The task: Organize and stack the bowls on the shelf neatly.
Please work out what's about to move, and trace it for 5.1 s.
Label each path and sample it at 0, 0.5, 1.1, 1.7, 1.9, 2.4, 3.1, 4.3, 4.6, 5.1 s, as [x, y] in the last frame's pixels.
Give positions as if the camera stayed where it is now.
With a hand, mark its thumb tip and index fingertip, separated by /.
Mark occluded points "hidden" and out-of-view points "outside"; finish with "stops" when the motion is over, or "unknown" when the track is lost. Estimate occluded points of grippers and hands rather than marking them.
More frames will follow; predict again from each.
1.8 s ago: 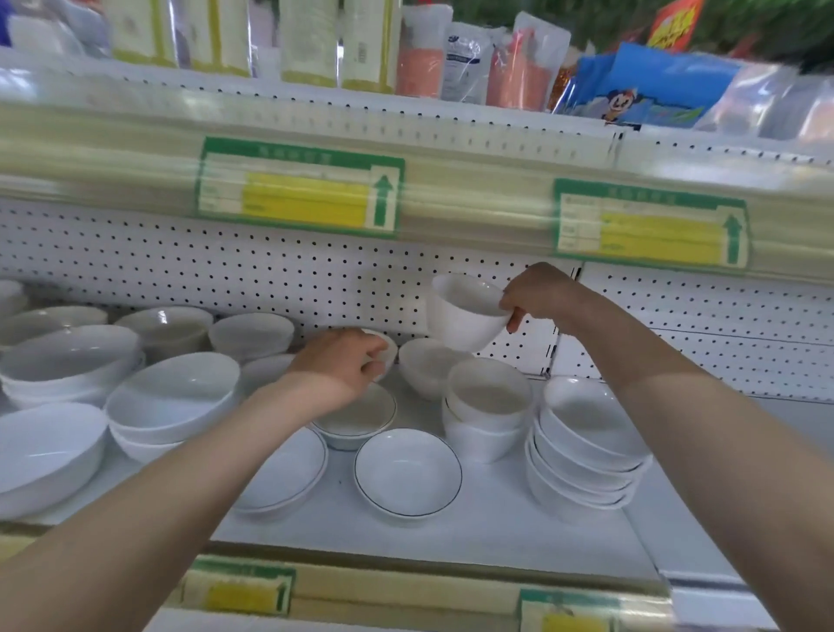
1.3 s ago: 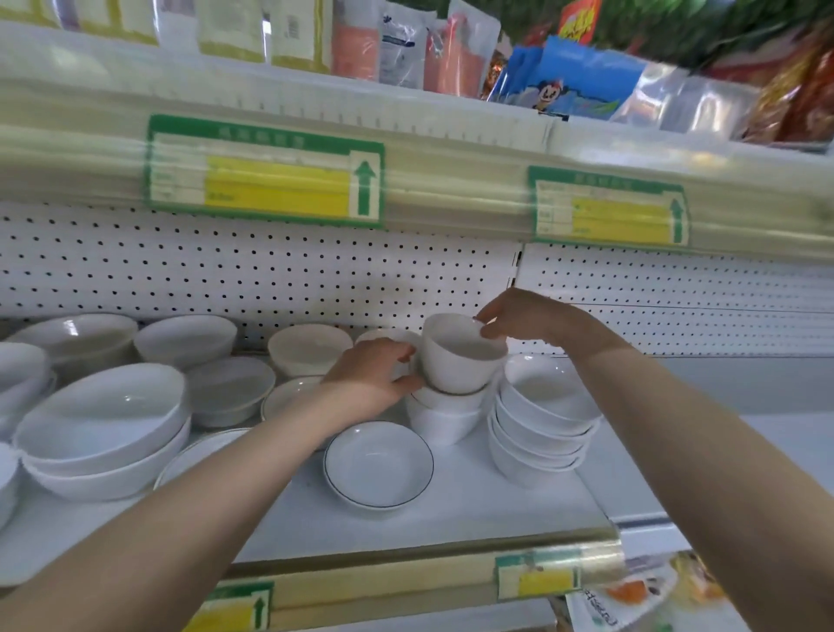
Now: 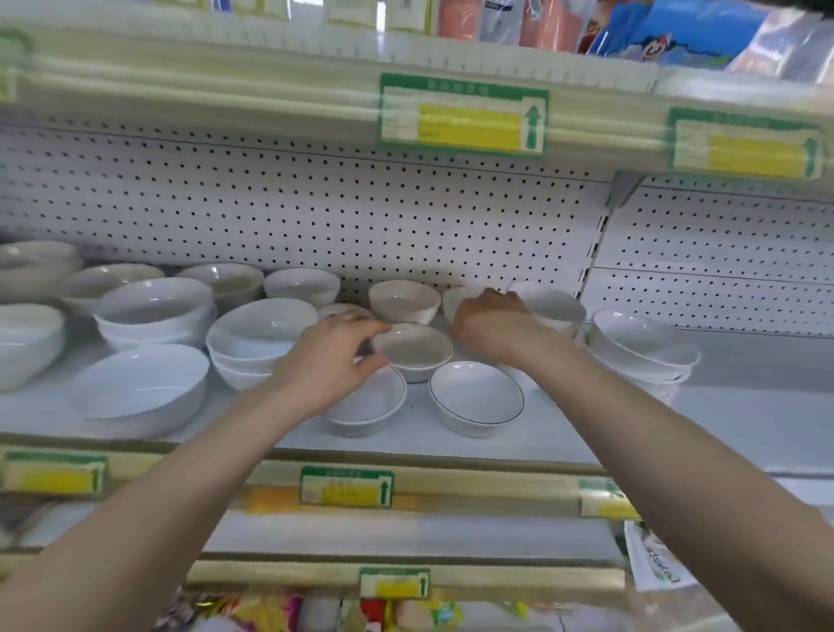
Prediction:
shallow dark-rimmed white dish: [476, 396] [476, 396] [408, 346] [342, 388] [389, 401] stops
shallow dark-rimmed white dish: [366, 401] [366, 401] [366, 401] [361, 411] [361, 412] [362, 410] [378, 414] stops
shallow rimmed white dish: [413, 351] [413, 351] [413, 351] [413, 351] [413, 351] [413, 351] [397, 308] [376, 372] stops
shallow gold-rimmed white dish: [343, 313] [343, 313] [343, 313] [343, 313] [343, 313] [343, 313] [343, 313] [343, 313] [343, 313] [369, 283]
left hand: [387, 358]/[390, 329] [382, 404]/[384, 385] [339, 440]/[320, 376] [368, 429]/[324, 380] [378, 426]/[325, 375] [378, 421]/[317, 374] [393, 436]/[349, 376] [392, 434]/[356, 359] [390, 434]/[338, 353] [391, 433]/[344, 353]
right hand: [467, 328]/[462, 325] [504, 366]/[504, 357] [455, 338]/[463, 340] [398, 366]/[411, 370] [439, 313]/[444, 310] [452, 324]/[448, 316] [445, 304]/[433, 306] [394, 320]/[395, 331] [374, 334]/[378, 334] [409, 291]/[401, 294]

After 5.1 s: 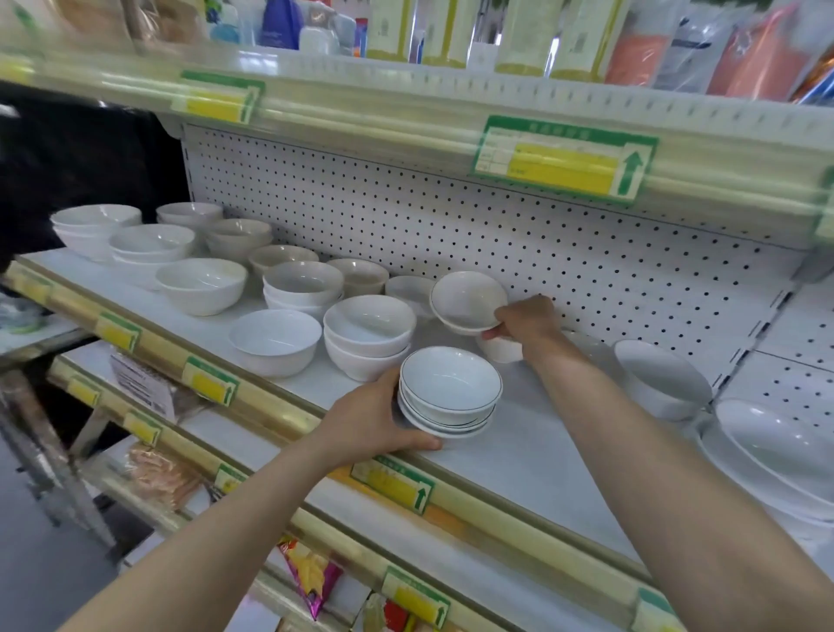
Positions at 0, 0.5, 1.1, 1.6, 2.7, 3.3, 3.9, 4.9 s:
shallow dark-rimmed white dish: [447, 416] [447, 416] [438, 420] [500, 420] [504, 421] [504, 421] [504, 421] hidden
shallow dark-rimmed white dish: [444, 429] [443, 426] [450, 427] [500, 436] [504, 441] [504, 441] [504, 441] hidden
shallow rimmed white dish: [450, 383] [450, 383] [454, 401] [506, 407] [507, 406] [507, 406] [507, 406] hidden
shallow gold-rimmed white dish: [469, 302] [471, 343] [459, 371] [514, 375] [502, 361] stops
small cream bowl: [502, 347] [502, 347] [502, 347] [502, 347] [502, 347] [491, 283] [345, 260] [348, 232]
left hand: [442, 444]/[425, 359] [448, 445]/[438, 367] [450, 442]/[445, 378] [500, 443]/[490, 379] [393, 291]/[403, 286] [369, 284]/[381, 290] [310, 281]/[328, 274] [311, 255]/[320, 253]
right hand: [506, 320]/[499, 321] [516, 359]/[516, 363] [512, 382]/[505, 385] [563, 365]/[558, 354] [547, 324]/[541, 328] [541, 282]/[545, 282] [420, 274]/[416, 273] [414, 249]/[405, 250]

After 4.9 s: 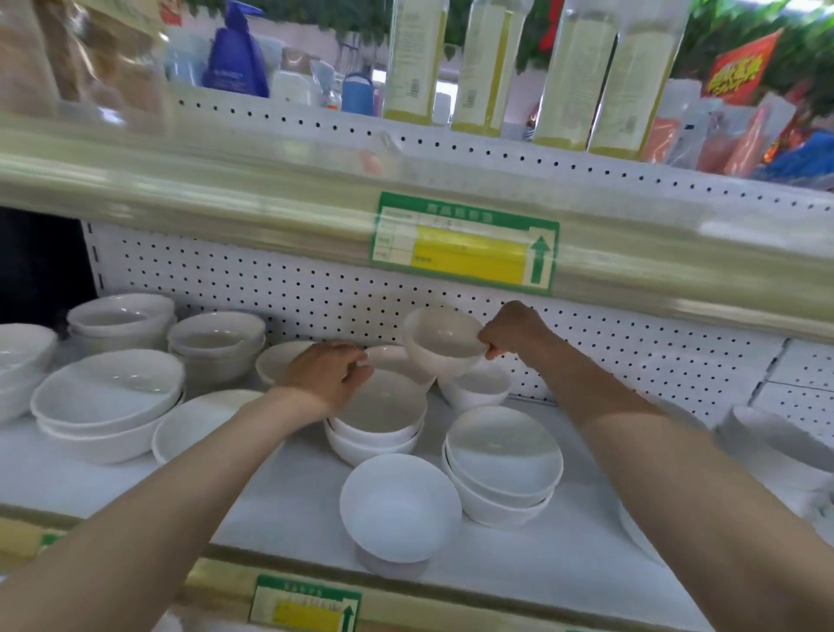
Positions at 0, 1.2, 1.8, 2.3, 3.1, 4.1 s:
small cream bowl: [444, 340] [402, 356] stops
small white bowl: [476, 384] [476, 384] [491, 364] [409, 346] [380, 386] [374, 369]
left hand: [369, 364]/[365, 356] [363, 366]/[350, 382] [371, 391]/[349, 381] [364, 448]/[350, 400] [364, 447]/[337, 412] [330, 495]/[338, 459]
right hand: [494, 340]/[491, 345] [504, 354]/[507, 351] [534, 369]/[532, 374] [467, 358]/[452, 368] [428, 386]/[424, 389] [490, 442]/[507, 472]

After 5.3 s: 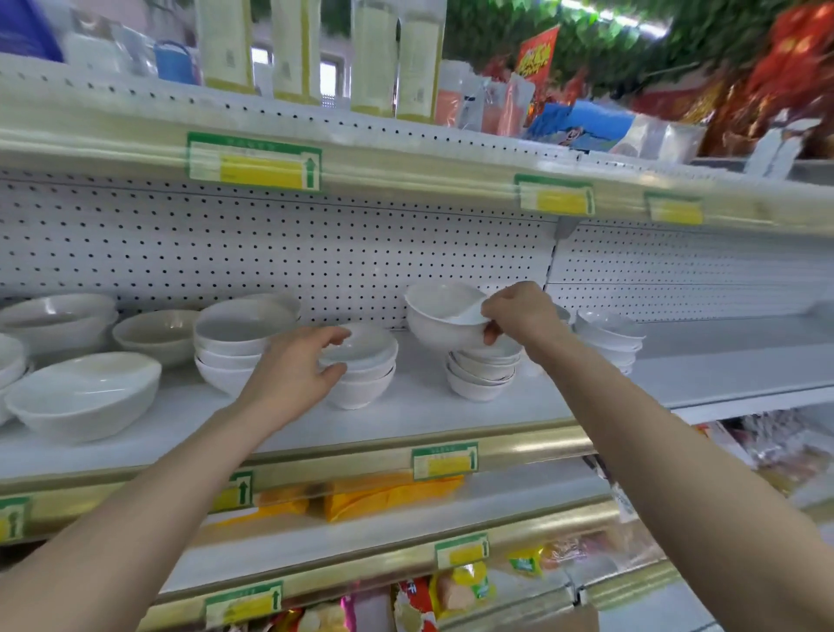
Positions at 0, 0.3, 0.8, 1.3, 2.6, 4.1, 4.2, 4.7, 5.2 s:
flared white bowl: [448, 315] [547, 300] [627, 296] [610, 318] stops
small white bowl: [475, 316] [475, 316] [475, 316] [475, 316] hidden [474, 321] [467, 320] [403, 312] [319, 261]
left hand: [341, 365]/[347, 331] [451, 342]/[449, 311] [562, 329]/[556, 301] [589, 337]/[572, 314] [332, 316]/[317, 289] [403, 302]/[394, 281] [391, 300]/[381, 278] [310, 294]/[287, 280] [274, 328]/[212, 300]
right hand: [497, 316]/[491, 328] [592, 300]/[580, 313] [666, 297]/[658, 307] [646, 317]/[641, 325] [409, 278]/[402, 284] [452, 307]/[441, 313] [443, 304]/[430, 306] [414, 297]/[421, 302] [349, 258]/[343, 263]

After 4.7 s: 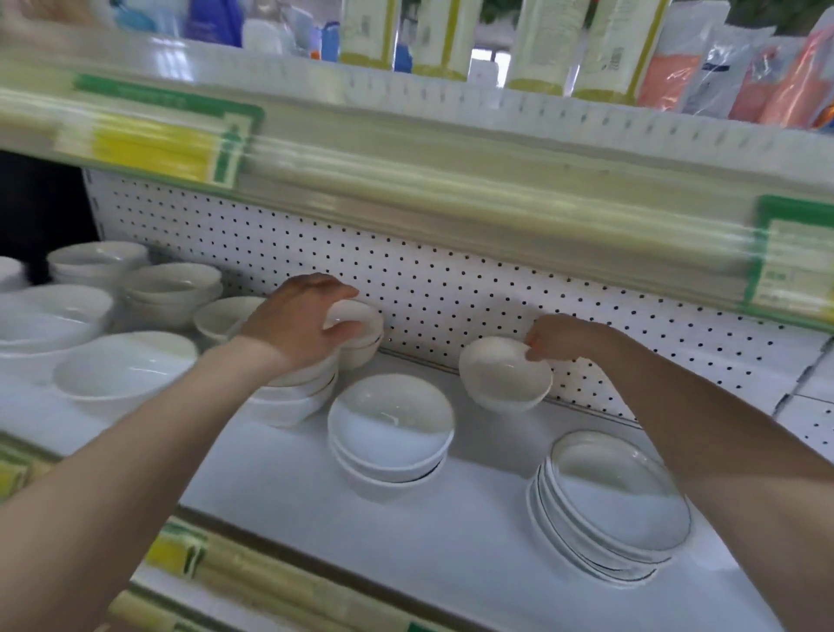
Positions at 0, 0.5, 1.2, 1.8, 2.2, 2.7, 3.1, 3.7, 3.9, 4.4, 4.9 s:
small cream bowl: [356, 322] [356, 322] hidden hidden hidden [355, 309] [394, 279] [409, 349] [398, 364] [395, 389] [396, 389]
small cream bowl: [360, 353] [360, 353] hidden hidden hidden hidden [397, 308] [417, 389] [402, 404] [393, 429] [394, 430]
small white bowl: [504, 374] [394, 283] [282, 329] stops
left hand: [364, 325]/[354, 299] [299, 361]/[272, 303] [262, 380]/[259, 325] [261, 375]/[265, 322] [234, 287]/[266, 295] [236, 294]/[264, 294] [220, 302]/[243, 295] [221, 393]/[244, 375] [280, 448]/[307, 399] [356, 476]/[372, 407] [365, 472]/[373, 398]
right hand: [530, 355]/[540, 365] [444, 286]/[432, 291] [349, 330]/[345, 336] [330, 315]/[329, 323] [390, 306]/[396, 314] [380, 336]/[374, 341] [437, 296]/[429, 307] [477, 384]/[465, 391] [469, 403]/[457, 408] [452, 417]/[452, 425] [461, 376]/[462, 407]

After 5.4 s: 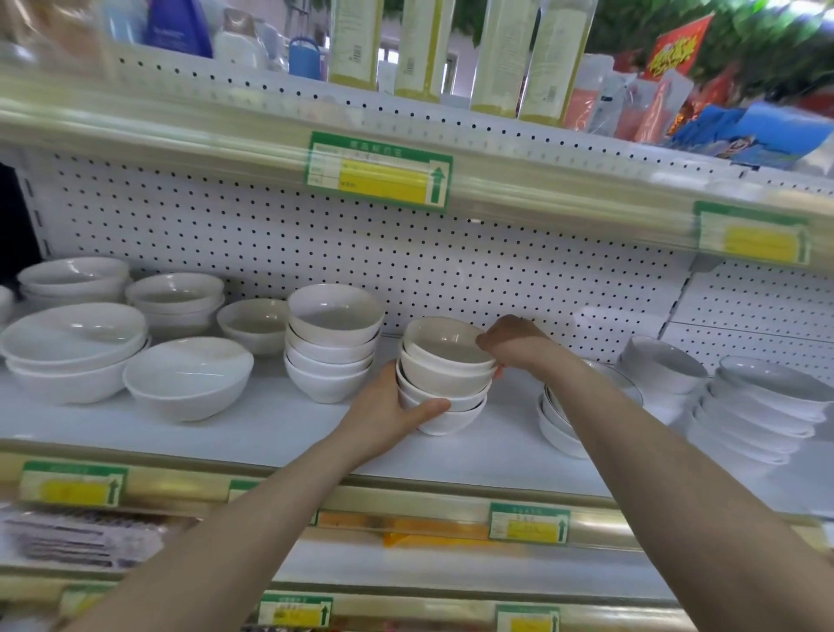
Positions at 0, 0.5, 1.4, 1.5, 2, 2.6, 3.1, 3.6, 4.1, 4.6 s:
wide white bowl: [189, 377] [189, 377] [189, 377] [189, 377] [186, 343] [104, 320] stops
off-white bowl: [254, 324] [254, 324] [254, 324] [254, 324] [254, 324] [254, 324] [254, 324] [254, 324] [246, 324] [175, 237]
left hand: [448, 402]/[422, 366] [439, 414]/[418, 367] [101, 357]/[94, 305] [83, 364]/[70, 302] [78, 375]/[46, 319] [69, 374]/[43, 307] [48, 360]/[22, 292] [60, 268]/[77, 258] [46, 319]/[34, 284] [51, 354]/[42, 271]
right hand: [490, 343]/[490, 362] [477, 318]/[489, 339] [228, 318]/[245, 325] [234, 340]/[243, 349] [255, 335]/[250, 334] [164, 314]/[174, 315] [171, 286]/[175, 311] [260, 306]/[272, 303] [265, 299]/[276, 296] [228, 246]/[217, 255]

